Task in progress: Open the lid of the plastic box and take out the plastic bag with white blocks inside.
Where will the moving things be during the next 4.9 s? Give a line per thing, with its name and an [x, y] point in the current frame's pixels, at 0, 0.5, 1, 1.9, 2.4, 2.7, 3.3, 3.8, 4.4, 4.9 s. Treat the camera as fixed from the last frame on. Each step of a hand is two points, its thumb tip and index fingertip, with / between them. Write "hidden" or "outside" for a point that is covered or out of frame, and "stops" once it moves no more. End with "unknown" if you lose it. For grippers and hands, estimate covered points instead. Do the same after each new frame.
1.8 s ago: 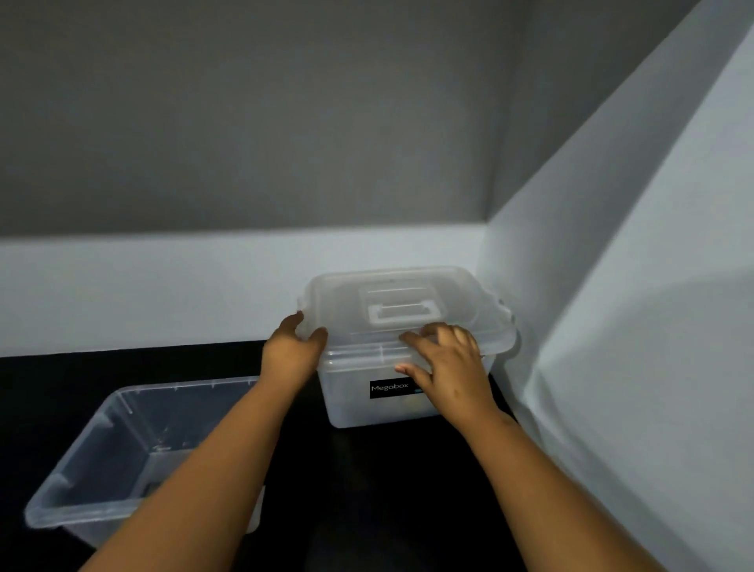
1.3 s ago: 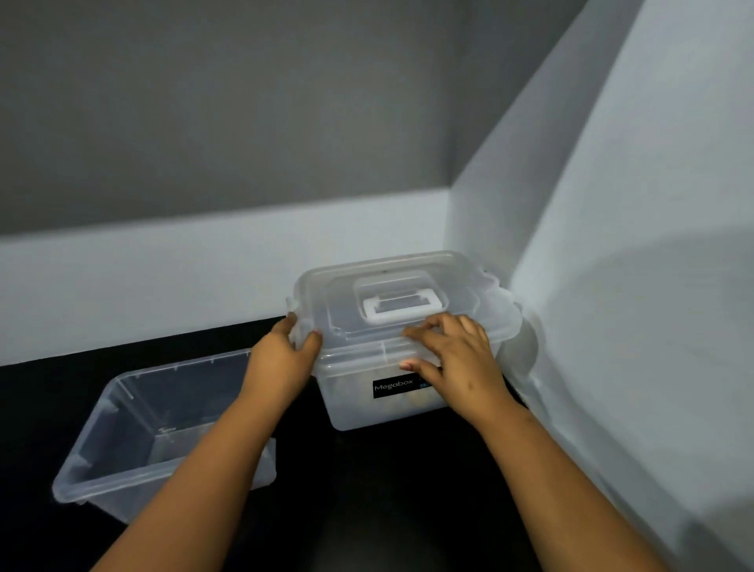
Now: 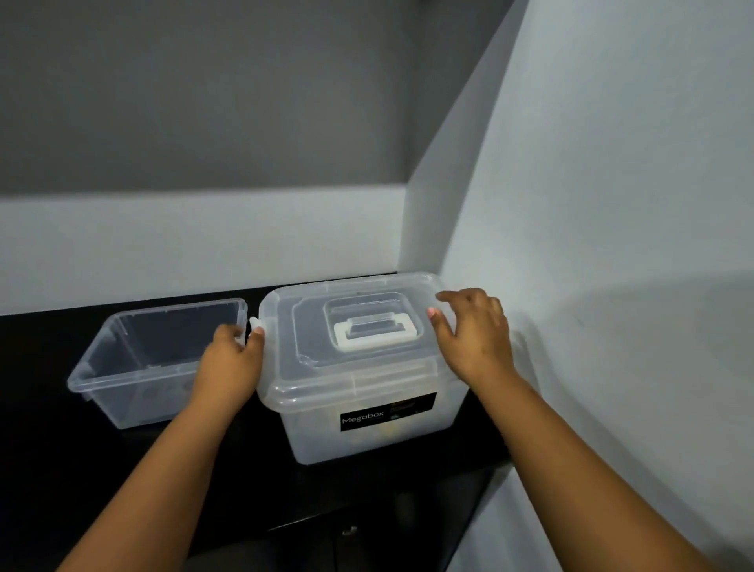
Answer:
clear plastic lid with white handle: [368, 333] [362, 343] [364, 344] [362, 342] [365, 341] [362, 340] [366, 337] [361, 317] [282, 220] [219, 253]
left hand: [260, 326]/[243, 329] [246, 345]/[242, 364] [242, 346]/[239, 369] [233, 350]/[228, 370] [226, 366]/[240, 378] [230, 365]/[234, 381] [274, 343]/[243, 361] [258, 323]/[235, 351] [192, 211]/[169, 229] [147, 246]/[130, 266]
right hand: [433, 308]/[440, 294] [467, 300]/[474, 318] [469, 305]/[476, 322] [365, 317]/[377, 293] [367, 316]/[380, 291] [367, 316]/[382, 292] [453, 313]/[471, 319] [455, 287]/[473, 295] [365, 210]/[368, 212] [287, 254]/[290, 246]

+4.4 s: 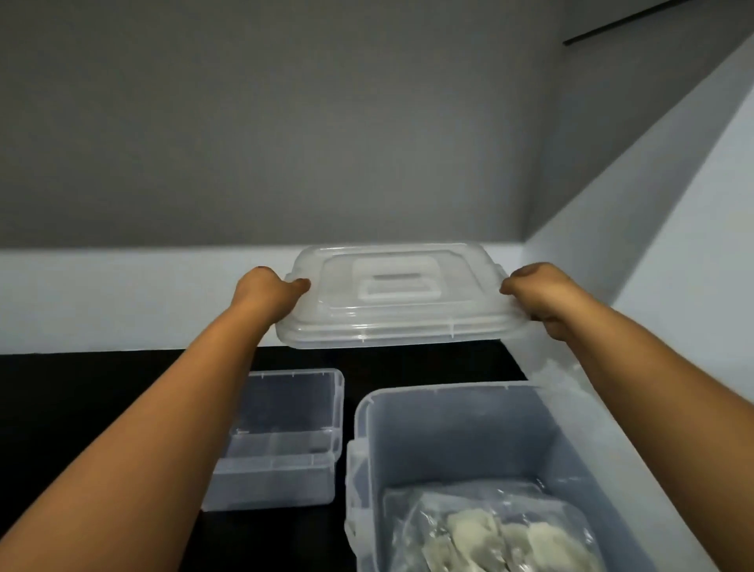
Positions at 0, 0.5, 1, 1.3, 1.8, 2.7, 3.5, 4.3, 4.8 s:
clear plastic lid with white handle: [398, 292] [318, 314] [305, 332] [304, 351] [297, 375] [292, 381] stops
clear plastic bag of white blocks: [495, 537] [495, 537] [495, 537] [495, 537] [495, 537] [495, 537] [495, 537] [490, 553] [509, 452]
left hand: [305, 279]/[280, 295] [253, 304]/[236, 324] [245, 326]/[236, 334] [243, 354]/[236, 361] [238, 379]/[227, 385] [321, 293]/[309, 290] [472, 532]/[442, 489] [487, 554]/[467, 507] [478, 439]/[478, 420]
right hand: [502, 287]/[502, 289] [392, 322]/[395, 313] [374, 344]/[378, 339] [369, 365]/[378, 367] [361, 382]/[377, 383] [374, 325]/[386, 319] [525, 516]/[519, 477] [511, 492]/[505, 471] [554, 397]/[549, 412]

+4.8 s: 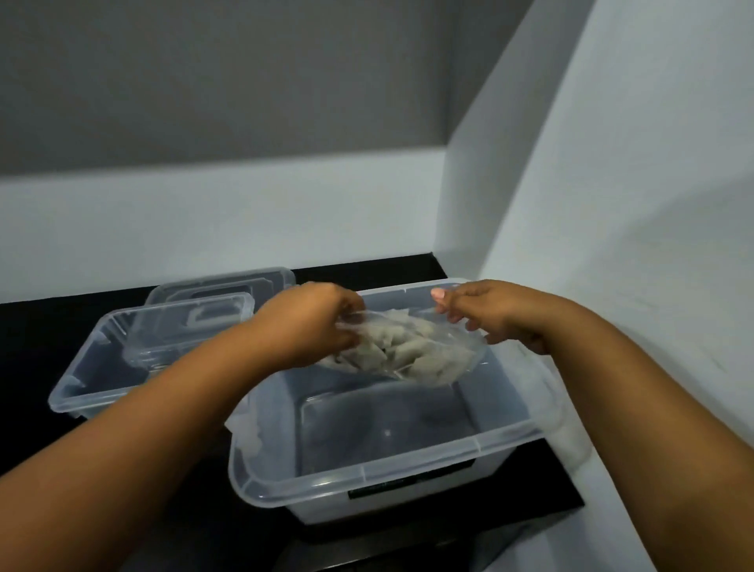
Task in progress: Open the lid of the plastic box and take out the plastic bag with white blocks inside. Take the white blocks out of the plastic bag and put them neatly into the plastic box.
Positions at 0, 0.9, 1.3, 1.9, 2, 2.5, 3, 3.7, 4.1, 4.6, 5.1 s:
large clear plastic box with black label: [395, 407] [395, 407] [395, 407] [395, 407] [395, 407] [395, 407] [425, 377] [390, 281] [383, 257] stops
clear plastic bag of white blocks: [403, 347] [117, 358] [113, 490] [152, 487] [160, 482] [167, 493] stops
left hand: [360, 335]/[363, 318] outside outside [72, 569]/[112, 514] [81, 567]/[119, 511] [117, 469]/[149, 449] [271, 364]/[253, 356] [302, 266]/[288, 260] [305, 248]/[290, 241] [287, 242]/[278, 250] [143, 434]/[148, 425]
right hand: [431, 287]/[437, 305] [145, 323]/[137, 326] [135, 469]/[134, 454] [130, 517]/[140, 461] [150, 518]/[166, 482] [106, 499]/[129, 469] [407, 396]/[420, 405] [381, 286]/[385, 279] [376, 254]/[380, 248] [363, 260]/[370, 237] [170, 454]/[176, 436]

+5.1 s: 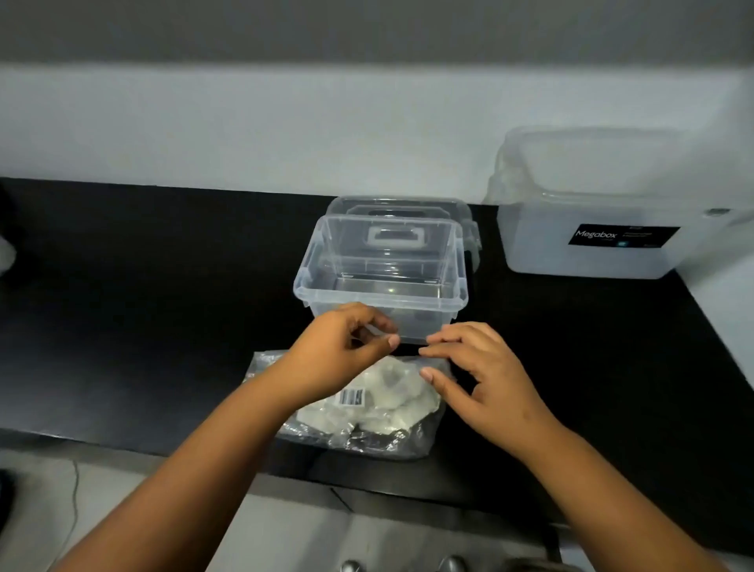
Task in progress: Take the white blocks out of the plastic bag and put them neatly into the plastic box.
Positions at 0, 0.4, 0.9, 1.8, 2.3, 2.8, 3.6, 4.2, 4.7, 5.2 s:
clear plastic bag of white blocks: [359, 403] [371, 393] [380, 392] [378, 391] [377, 391] [372, 387] [370, 387] [370, 388] [354, 403] [378, 438]
left hand: [398, 342]/[396, 334] [320, 434]/[343, 393] [316, 412]/[316, 400] [325, 438]/[329, 420] [324, 439]/[330, 418] [325, 439]/[330, 417] [322, 440]/[330, 414] [326, 442]/[330, 414] [314, 454]/[320, 447] [320, 432]/[296, 432]
right hand: [425, 369]/[419, 352] [387, 426]/[364, 393] [367, 420]/[366, 415] [331, 439]/[348, 443] [339, 439]/[350, 446] [348, 442]/[352, 444] [345, 435]/[344, 439] [333, 447]/[342, 449] [363, 378]/[365, 388] [470, 347]/[460, 352]

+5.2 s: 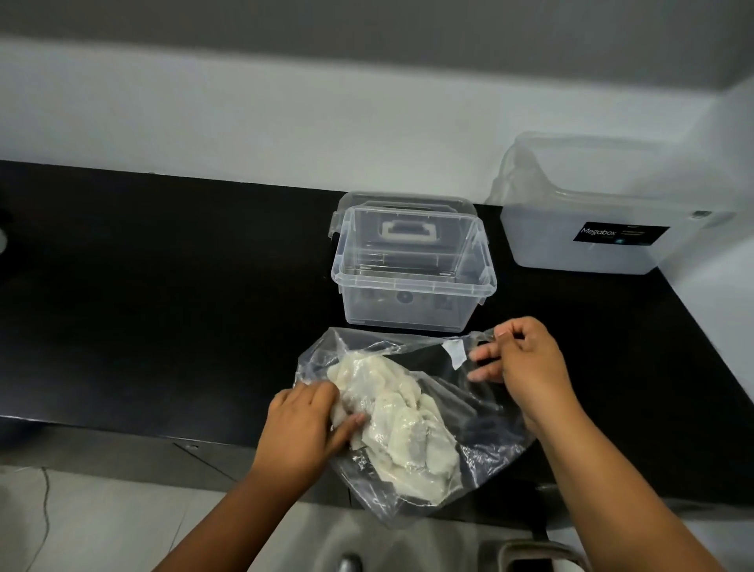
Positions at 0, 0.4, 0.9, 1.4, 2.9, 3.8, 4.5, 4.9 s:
clear plastic bag of white blocks: [410, 419] [425, 428] [435, 431] [423, 424] [433, 406] stops
small off-white block: hidden hidden hidden hidden [440, 374] [435, 258] [365, 263] [366, 265]
small white block: hidden hidden hidden hidden [428, 389] [397, 255] [330, 210] [359, 209]
left hand: [363, 411]/[336, 412] [387, 416]/[366, 401] [435, 391]/[466, 353] [430, 413]/[409, 415] [425, 387]/[424, 381] [393, 238]/[394, 236] [332, 201]/[333, 197] [362, 200]/[364, 198]
right hand: [503, 328]/[493, 333] [520, 360]/[509, 364] [491, 369]/[472, 370] [456, 420]/[456, 368] [451, 376]/[454, 379] [450, 247]/[449, 249] [372, 250]/[366, 252] [389, 233]/[388, 229]

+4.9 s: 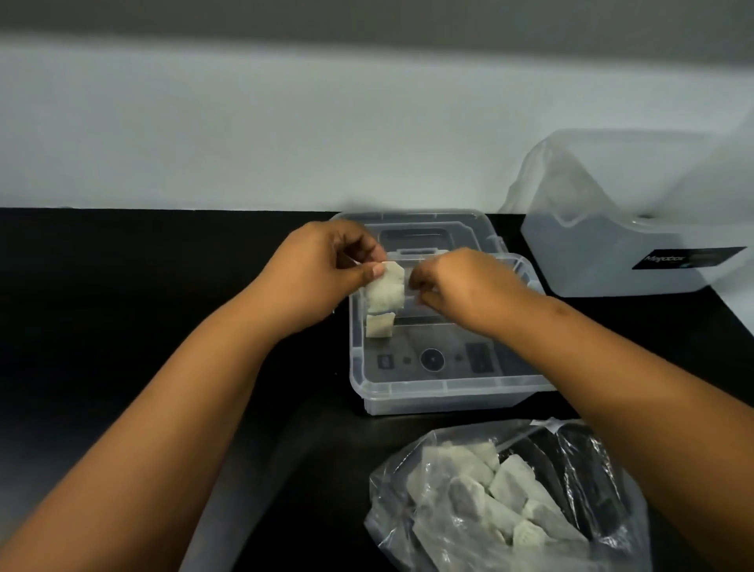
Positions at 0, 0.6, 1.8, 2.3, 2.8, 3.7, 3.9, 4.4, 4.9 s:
small white block: [385, 288] [426, 328] [414, 327] stops
small white block: hidden hidden [550, 507] [609, 505] [621, 522] [688, 473] [623, 380] [451, 329] [452, 321]
small white block: hidden hidden hidden hidden [536, 535] [526, 428] [495, 349] [422, 311] [430, 313]
left hand: [384, 268]/[385, 263] [415, 312]/[425, 312] [523, 448]/[515, 440] [523, 520]/[528, 513] [543, 538]/[539, 519] [527, 410]/[521, 401] [499, 332]/[489, 326] [417, 299]/[414, 295] [427, 303]/[425, 296]
right hand: [415, 294]/[409, 285] [537, 332]/[533, 332] [525, 469]/[526, 461] [554, 471]/[572, 470] [571, 478]/[571, 474] [593, 399]/[596, 398] [557, 327]/[559, 323] [444, 311]/[436, 310] [461, 296]/[449, 285]

